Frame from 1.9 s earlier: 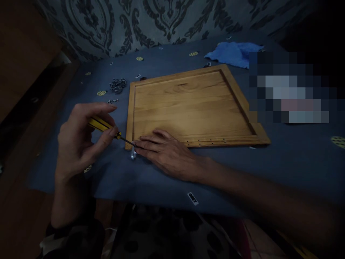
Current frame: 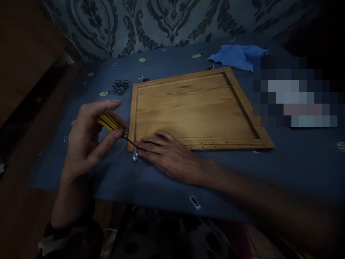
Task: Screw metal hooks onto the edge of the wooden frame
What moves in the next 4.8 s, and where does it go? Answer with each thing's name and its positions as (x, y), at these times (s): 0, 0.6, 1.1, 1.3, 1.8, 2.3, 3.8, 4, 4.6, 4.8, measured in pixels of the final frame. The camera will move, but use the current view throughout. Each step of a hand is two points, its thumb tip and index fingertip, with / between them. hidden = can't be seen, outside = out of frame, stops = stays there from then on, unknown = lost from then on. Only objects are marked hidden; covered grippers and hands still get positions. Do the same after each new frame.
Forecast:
yellow and black screwdriver: (115, 127) (114, 127) (116, 127) (119, 130) (117, 129) (105, 123) (118, 129) (116, 127) stops
left hand: (123, 133)/(117, 103) (124, 134)/(114, 104) (124, 136)/(116, 98) (123, 139)/(117, 103) (128, 140)/(117, 105) (121, 131)/(102, 96) (127, 138)/(118, 106) (123, 134)/(113, 103) (125, 134)/(112, 100) (127, 138)/(115, 101)

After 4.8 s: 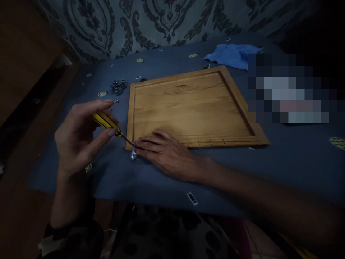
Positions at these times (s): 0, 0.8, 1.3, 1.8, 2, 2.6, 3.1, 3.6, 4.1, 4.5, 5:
yellow and black screwdriver: (112, 127) (114, 127) (114, 127) (111, 126) (108, 125) (117, 122) (119, 123) (121, 118) (121, 107) (103, 112) (107, 117)
left hand: (124, 137)/(110, 100) (124, 137)/(114, 105) (122, 134)/(116, 105) (121, 135)/(109, 103) (119, 134)/(102, 99) (126, 130)/(113, 97) (124, 136)/(105, 97) (114, 143)/(108, 110) (126, 114)/(110, 86) (101, 105)/(91, 93) (106, 109)/(92, 96)
right hand: (146, 156)/(134, 152) (146, 157)/(134, 152) (146, 157)/(134, 153) (147, 157)/(134, 152) (147, 158)/(133, 152) (144, 138)/(132, 114) (122, 132)/(106, 114) (122, 128)/(127, 129) (122, 122)/(133, 126) (148, 144)/(146, 148) (146, 159)/(134, 152)

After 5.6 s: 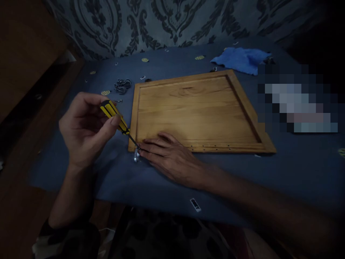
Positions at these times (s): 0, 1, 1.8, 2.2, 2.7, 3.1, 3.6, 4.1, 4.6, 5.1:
yellow and black screwdriver: (119, 121) (121, 122) (123, 127) (121, 127) (120, 127) (118, 124) (118, 126) (118, 126) (110, 124) (116, 125)
left hand: (122, 117)/(111, 102) (128, 123)/(114, 97) (122, 127)/(117, 105) (127, 129)/(117, 104) (125, 129)/(121, 104) (126, 125)/(112, 100) (121, 123)/(119, 102) (126, 126)/(114, 100) (113, 117)/(102, 95) (121, 121)/(111, 99)

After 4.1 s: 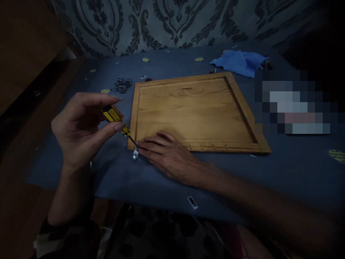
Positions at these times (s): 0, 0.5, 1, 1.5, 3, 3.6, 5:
yellow and black screwdriver: (119, 122) (111, 120) (117, 121) (119, 122) (121, 124) (116, 122) (116, 127)
left hand: (126, 123)/(115, 97) (114, 114)/(104, 92) (121, 118)/(113, 95) (124, 123)/(119, 100) (121, 122)/(123, 99) (117, 115)/(113, 94) (119, 122)/(119, 102)

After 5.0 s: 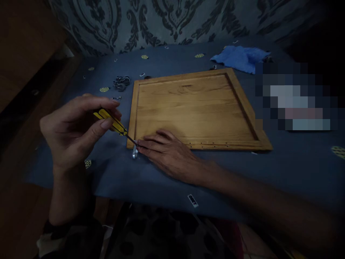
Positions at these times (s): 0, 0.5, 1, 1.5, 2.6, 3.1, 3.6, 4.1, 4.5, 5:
left hand: (117, 120)/(116, 99) (114, 118)/(116, 98) (116, 122)/(116, 101) (116, 126)/(117, 104) (111, 117)/(107, 92) (115, 116)/(111, 95) (119, 119)/(113, 98) (121, 122)/(113, 100) (117, 120)/(118, 98) (117, 118)/(116, 99)

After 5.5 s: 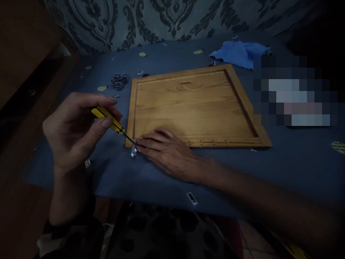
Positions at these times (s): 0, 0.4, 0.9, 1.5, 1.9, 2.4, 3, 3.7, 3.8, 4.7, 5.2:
left hand: (115, 118)/(114, 98) (117, 119)/(114, 97) (119, 117)/(115, 95) (119, 119)/(114, 97) (121, 123)/(114, 101) (117, 122)/(114, 98) (118, 124)/(116, 100) (115, 121)/(100, 95) (112, 119)/(97, 93) (117, 118)/(113, 95) (123, 124)/(110, 97)

